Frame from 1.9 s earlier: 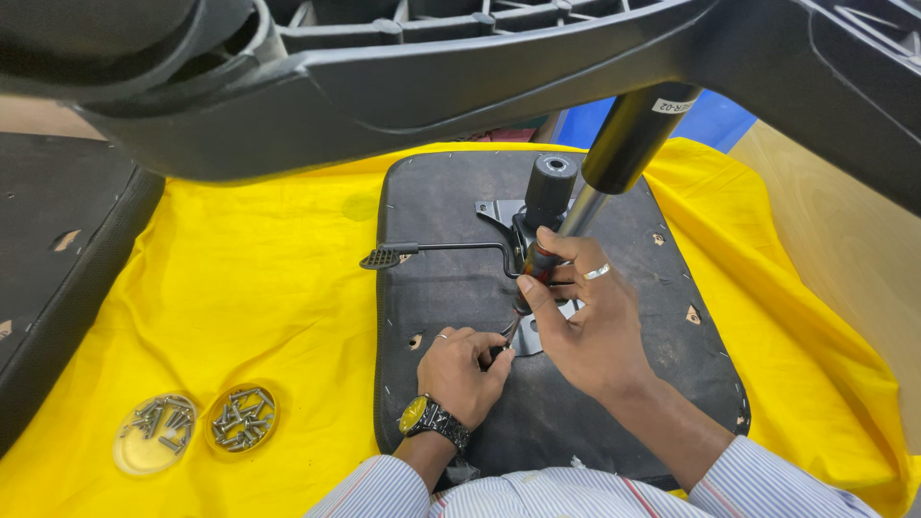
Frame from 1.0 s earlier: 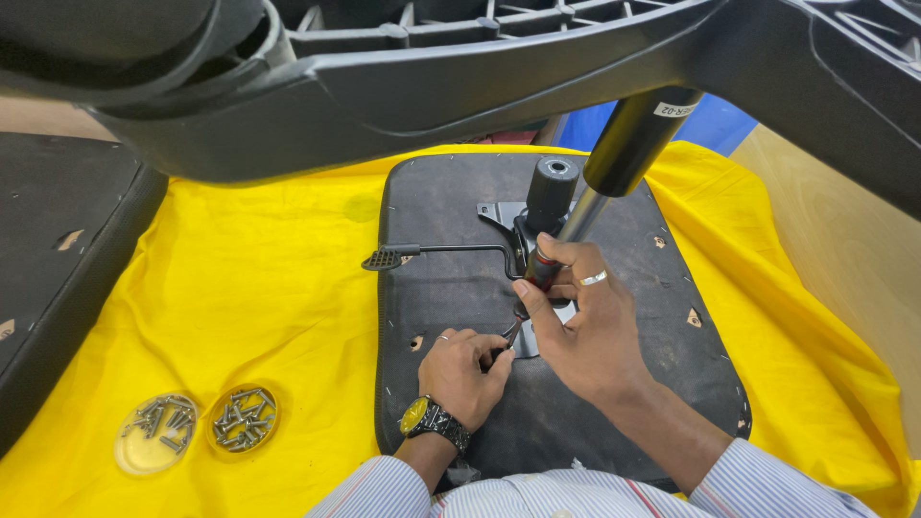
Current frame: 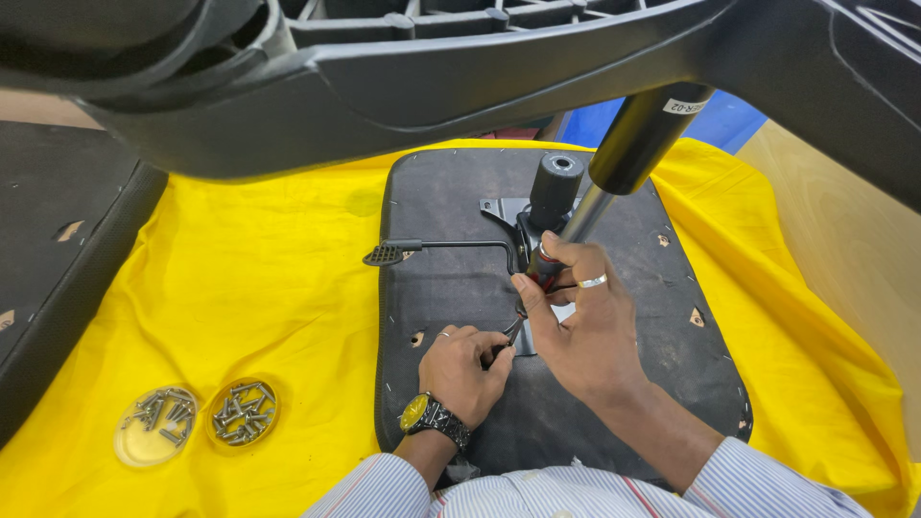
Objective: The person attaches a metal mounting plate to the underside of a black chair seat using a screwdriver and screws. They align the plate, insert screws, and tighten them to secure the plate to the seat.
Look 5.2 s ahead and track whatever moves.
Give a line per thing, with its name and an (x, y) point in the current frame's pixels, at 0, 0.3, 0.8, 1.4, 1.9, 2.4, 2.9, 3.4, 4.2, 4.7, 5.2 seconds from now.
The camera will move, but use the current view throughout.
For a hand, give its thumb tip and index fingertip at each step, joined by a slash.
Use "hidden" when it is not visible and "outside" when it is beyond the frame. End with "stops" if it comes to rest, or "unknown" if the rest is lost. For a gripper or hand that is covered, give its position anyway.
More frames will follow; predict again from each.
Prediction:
red and black screwdriver: (535, 281) (534, 278) (540, 282) (534, 283) (540, 285) (536, 286) (543, 285) (541, 286) (540, 283) (577, 285) (576, 335)
right hand: (521, 282)/(545, 240) (523, 285)/(543, 238) (522, 282)/(553, 238) (527, 294)/(540, 247) (523, 288)/(552, 250) (523, 290)/(543, 250) (532, 286)/(560, 247) (524, 289)/(552, 250) (525, 287)/(552, 249) (581, 253)/(613, 209) (541, 343)/(562, 328)

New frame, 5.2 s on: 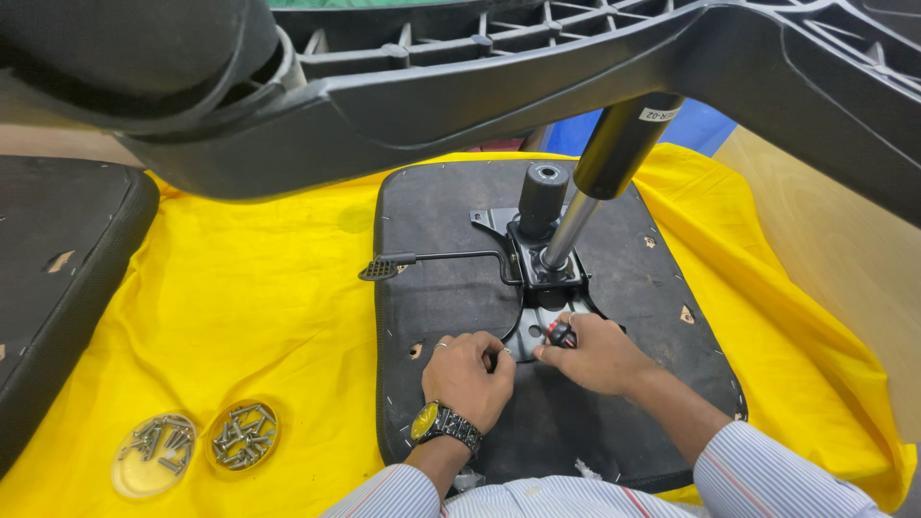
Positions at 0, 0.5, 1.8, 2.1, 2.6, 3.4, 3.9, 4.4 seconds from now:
left hand: (505, 356)/(498, 358) (508, 355)/(495, 364) (517, 351)/(497, 351) (511, 347)/(496, 337) (508, 350)/(499, 336) (285, 334)/(281, 328) (246, 416)/(235, 415) (246, 418)/(245, 412)
right hand: (535, 350)/(554, 335) (541, 362)/(562, 364) (543, 363)/(563, 364) (542, 362)/(562, 363) (542, 361)/(560, 357) (543, 361)/(564, 359) (540, 362)/(558, 357) (542, 360)/(566, 362)

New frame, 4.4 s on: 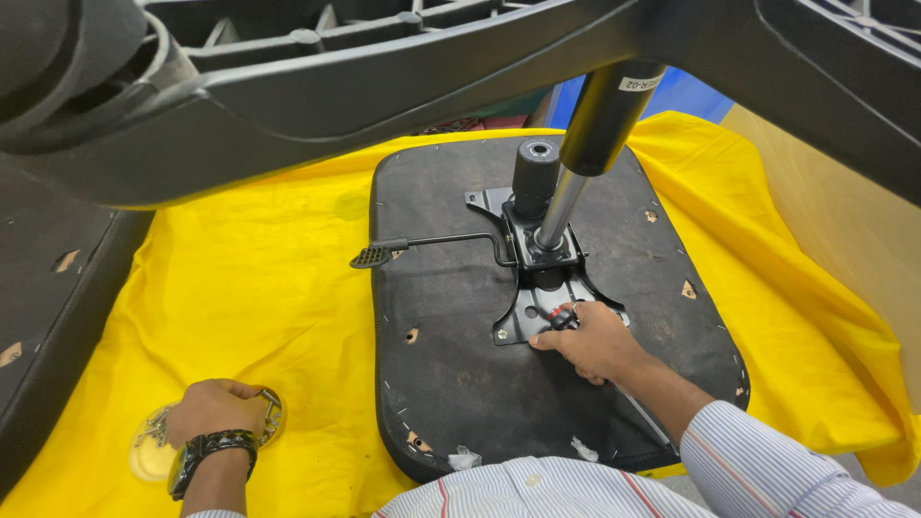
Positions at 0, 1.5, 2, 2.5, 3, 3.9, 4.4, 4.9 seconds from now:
red and black screwdriver: (571, 325) (566, 326) (566, 325) (564, 324) (563, 333) (563, 333) (560, 336) (573, 299)
small bunch of silver screws: hidden (256, 405) (257, 393) (394, 349) (444, 329) (461, 345) stops
left hand: (253, 404)/(252, 398) (270, 412)/(263, 404) (254, 374)/(266, 365) (402, 351)/(403, 341) (454, 336)/(447, 322) (471, 353)/(462, 338) stops
right hand: (534, 341)/(558, 342) (530, 343)/(557, 341) (529, 340)/(556, 341) (531, 339)/(556, 340) (533, 345)/(557, 346) (527, 345)/(553, 347) (527, 350)/(551, 358) (531, 300)/(549, 312)

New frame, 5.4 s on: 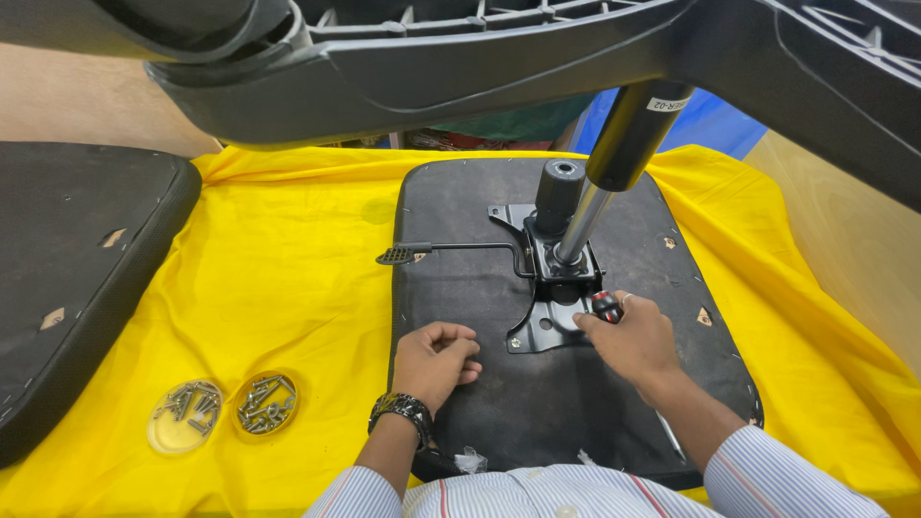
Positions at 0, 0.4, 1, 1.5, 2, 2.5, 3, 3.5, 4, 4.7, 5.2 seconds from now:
red and black screwdriver: (613, 317) (717, 355) (778, 466) (802, 489) (813, 426) (810, 395) (706, 339) (645, 271) (668, 167) (641, 160) (546, 262)
black chair seat with mounting plate and base: (568, 302) (566, 304) (564, 304) (567, 306) (582, 309) (584, 313) (593, 326) (570, 321) (562, 280) (542, 250) (543, 260)
small bunch of silver screws: hidden hidden hidden hidden hidden hidden hidden hidden hidden (419, 236) (455, 256)
left hand: (467, 341)/(472, 338) (410, 331)/(383, 353) (425, 341)/(384, 379) (434, 350)/(388, 388) (471, 373)/(427, 414) (492, 389)/(446, 425) (484, 401)/(450, 425) (431, 339)/(403, 349) (422, 285)/(408, 289) (433, 230)/(430, 233) (463, 258)/(467, 250)
right hand: (579, 317)/(601, 324) (672, 354)/(721, 356) (721, 382)/(763, 441) (730, 380)/(771, 417) (752, 342)/(789, 368) (761, 333)/(790, 349) (650, 290)/(673, 284) (620, 143)/(651, 120) (635, 128)/(654, 145) (602, 131)/(654, 130) (502, 211)/(517, 211)

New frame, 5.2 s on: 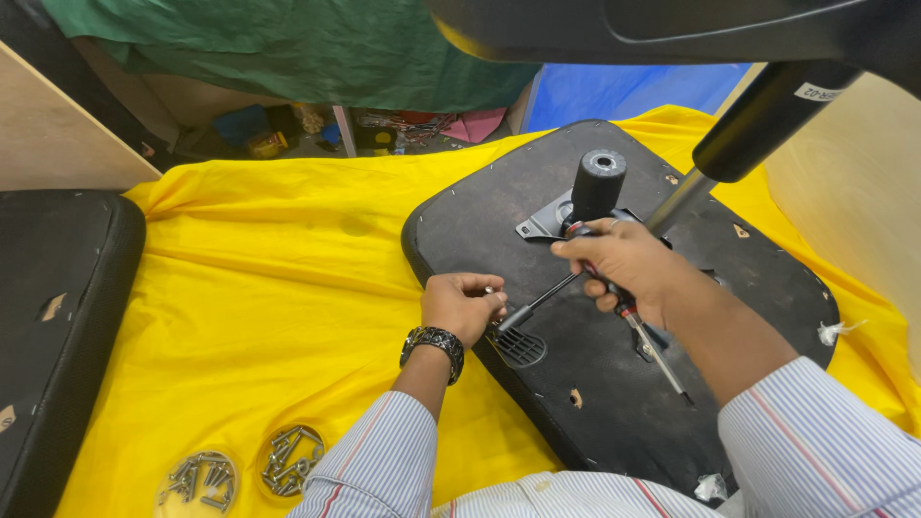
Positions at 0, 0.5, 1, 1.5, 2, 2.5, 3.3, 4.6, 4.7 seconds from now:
red and black screwdriver: (622, 302) (552, 277) (554, 276) (582, 200) (544, 220) (535, 223) stops
small bunch of silver screws: (489, 292) (508, 292) (514, 295) (522, 265) (528, 242) (526, 241) (526, 242) hidden hidden
left hand: (501, 294)/(500, 282) (512, 299)/(502, 229) (523, 304)/(509, 250) (543, 316)/(520, 307) stops
right hand: (560, 247)/(573, 243) (513, 292)/(521, 289) (521, 294)/(531, 292) (554, 219)/(571, 213) (532, 238)/(546, 223) (530, 244)/(539, 219) (538, 245)/(543, 236) (521, 246)/(544, 237) (520, 244)/(543, 237)

